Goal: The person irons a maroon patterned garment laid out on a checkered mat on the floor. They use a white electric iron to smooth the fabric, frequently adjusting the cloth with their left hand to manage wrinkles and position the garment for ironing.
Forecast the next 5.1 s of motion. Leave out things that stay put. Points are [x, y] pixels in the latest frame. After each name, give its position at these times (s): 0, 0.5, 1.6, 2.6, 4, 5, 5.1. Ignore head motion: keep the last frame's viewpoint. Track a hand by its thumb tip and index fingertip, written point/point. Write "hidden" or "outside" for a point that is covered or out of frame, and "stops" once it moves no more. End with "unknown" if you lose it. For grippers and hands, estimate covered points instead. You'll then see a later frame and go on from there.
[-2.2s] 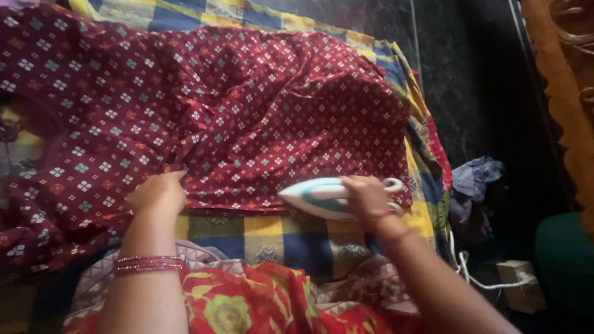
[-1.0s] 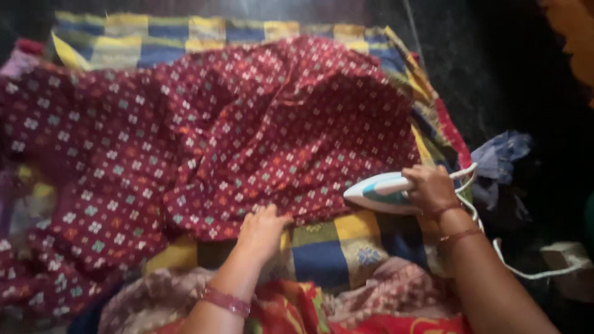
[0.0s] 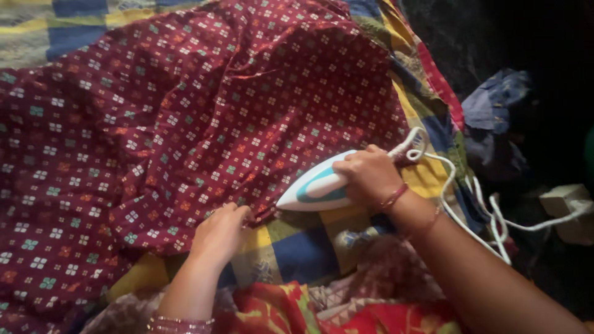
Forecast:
white and teal electric iron: [325, 184] [316, 203] [420, 157] [438, 157] [365, 180] [436, 123] [411, 134]
maroon patterned garment: [190, 144] [192, 140] [188, 133] [150, 171] [142, 183] [141, 177] [146, 173]
left hand: [243, 227]/[249, 217] [244, 231]/[240, 221] [247, 222]/[256, 208] [323, 247]/[328, 233] [351, 269]/[348, 273] [320, 249]/[322, 243] [321, 259]/[328, 243]
right hand: [348, 182]/[340, 176] [338, 205]/[331, 197] [433, 155]/[443, 142] [452, 153]/[470, 125] [371, 176]/[378, 163] [452, 134]/[466, 124] [429, 145]/[434, 127]

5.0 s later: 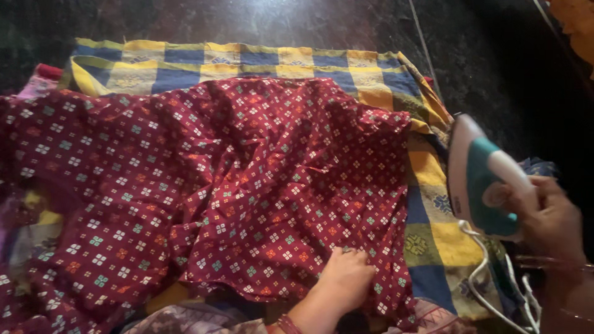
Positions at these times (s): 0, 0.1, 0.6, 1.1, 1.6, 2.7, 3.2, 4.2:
white and teal electric iron: [487, 181] [463, 189] [433, 197] [398, 188] [420, 201] [305, 170] [249, 194] [307, 144]
maroon patterned garment: [213, 195] [217, 192] [219, 192] [222, 195] [232, 200] [208, 196] [205, 190] [203, 182]
left hand: [366, 287]/[368, 281] [366, 298]/[373, 283] [375, 290]/[384, 285] [411, 323]/[417, 320] [354, 292]/[350, 290] [250, 224]/[247, 236] [201, 163]/[197, 139] [114, 156]/[91, 148]
right hand: [504, 193]/[517, 186] [481, 200]/[486, 185] [438, 181]/[455, 183] [413, 197]/[423, 188] [422, 183]/[440, 186] [306, 153]/[312, 135] [256, 184]/[248, 164] [306, 124]/[319, 124]

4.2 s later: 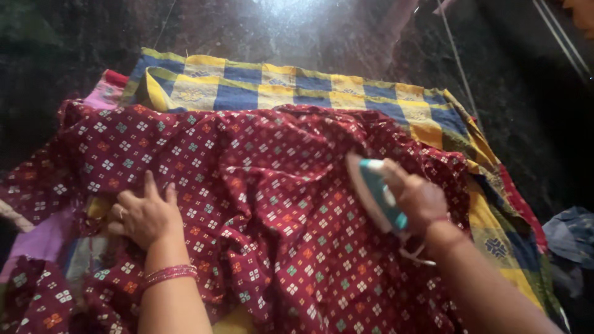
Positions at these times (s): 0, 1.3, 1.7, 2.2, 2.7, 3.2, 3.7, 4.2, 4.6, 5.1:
white and teal electric iron: [379, 193] [296, 215] [228, 272] [342, 210] [327, 303] [476, 254] [545, 270] [543, 265] [543, 262] [558, 269]
maroon patterned garment: [255, 218] [259, 236] [269, 217] [263, 234] [255, 228] [253, 229] [274, 244] [281, 242] [267, 263] [268, 254]
left hand: [171, 186]/[148, 176] [80, 317]/[91, 295] [159, 250]/[143, 223] [160, 256]/[149, 231] [163, 254]/[150, 230] [161, 255]/[148, 231] outside/[278, 278] [208, 323]/[219, 309] [290, 333]/[283, 310] outside
right hand: [383, 174]/[390, 172] [291, 205]/[301, 192] [220, 273]/[232, 252] [338, 197]/[349, 186] [347, 299]/[349, 286] [484, 239]/[498, 236] [564, 262]/[580, 259] [565, 254]/[568, 247] [564, 251]/[567, 243] [578, 254]/[579, 247]

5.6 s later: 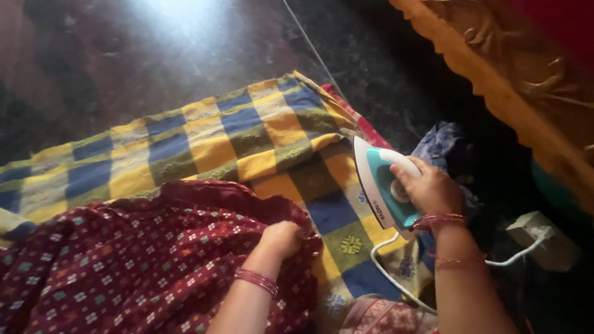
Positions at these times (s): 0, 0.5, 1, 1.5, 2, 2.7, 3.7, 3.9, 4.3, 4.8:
white and teal electric iron: [388, 186] [396, 177] [393, 177] [293, 219] [283, 250] [299, 185] [263, 217] [253, 215] [217, 209] [136, 229]
maroon patterned garment: [153, 269] [167, 255] [172, 261] [147, 278] [143, 282] [153, 272] [112, 289] [108, 284] [119, 279] [108, 287]
left hand: [302, 236]/[305, 226] [310, 194]/[310, 189] [312, 280]/[304, 244] [278, 316]/[281, 288] [288, 321]/[286, 323] [289, 299]/[293, 283] [185, 248]/[180, 226] [170, 241]/[163, 221] [142, 243]/[124, 227] [95, 247]/[80, 232]
right hand: [393, 166]/[405, 158] [402, 162]/[417, 154] [397, 166]/[409, 153] [294, 211]/[302, 204] [284, 242]/[287, 226] [297, 173]/[310, 158] [264, 211]/[268, 193] [254, 209]/[263, 193] [212, 202]/[228, 189] [120, 224]/[143, 210]

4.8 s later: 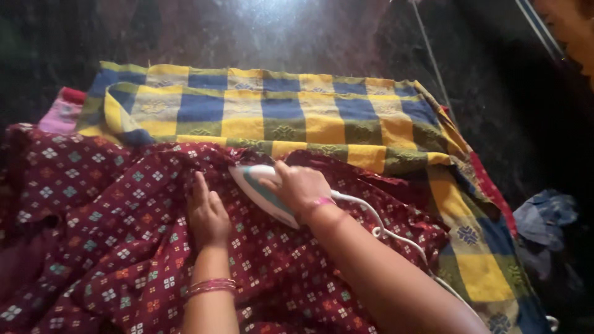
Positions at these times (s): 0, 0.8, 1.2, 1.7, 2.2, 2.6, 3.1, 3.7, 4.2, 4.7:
white and teal electric iron: [269, 192] [442, 227] [424, 220] [467, 240] [424, 236] [412, 236] [372, 221] [330, 207] [409, 217] [312, 204]
maroon patterned garment: [218, 241] [220, 247] [213, 244] [215, 251] [235, 240] [246, 240] [244, 243] [240, 247] [240, 245] [231, 243]
left hand: [213, 193]/[201, 172] [212, 192]/[202, 171] [341, 240]/[323, 234] [350, 278]/[345, 276] [308, 212]/[324, 187] [244, 182]/[246, 186] [234, 189]/[242, 182] [236, 188]/[237, 187] [232, 182]/[232, 181] [210, 182]/[213, 177]
right hand: [259, 181]/[280, 175] [454, 223]/[453, 207] [453, 221]/[427, 208] [484, 245]/[480, 225] [430, 231]/[443, 224] [422, 236]/[430, 219] [380, 220]/[389, 208] [332, 199]/[348, 191] [424, 215]/[432, 199] [316, 201]/[329, 188]

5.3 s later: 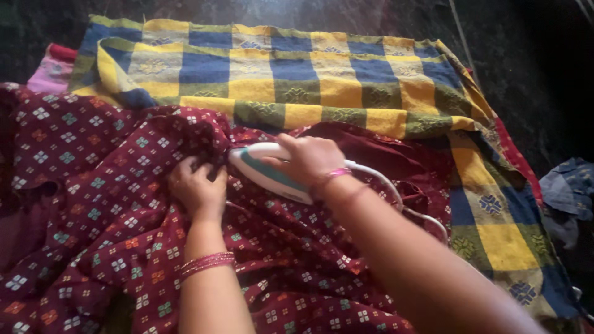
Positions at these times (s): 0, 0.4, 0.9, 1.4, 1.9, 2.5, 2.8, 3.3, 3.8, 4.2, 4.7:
white and teal electric iron: [271, 171] [338, 205] [255, 179] [390, 179] [476, 196] [559, 211] [563, 213] outside [502, 209] [343, 208] [299, 170]
maroon patterned garment: [227, 223] [221, 226] [220, 226] [221, 220] [223, 216] [242, 211] [269, 215] [306, 213] [282, 228] [257, 228] [240, 236]
left hand: [222, 169]/[210, 169] [217, 170]/[206, 176] [208, 170]/[202, 174] [205, 168]/[200, 173] [207, 170]/[196, 172] [350, 189]/[354, 188] [402, 210]/[407, 206] [486, 221]/[481, 181] [328, 270]/[340, 249] [300, 247]/[290, 244] [245, 208]/[246, 216]
right hand: [264, 161]/[281, 147] [340, 199]/[360, 188] [245, 169]/[272, 159] [398, 167]/[402, 162] [486, 188]/[511, 180] [569, 196]/[590, 203] [593, 194]/outside outside [520, 211]/[525, 196] [343, 203]/[355, 192] [296, 163]/[315, 154]

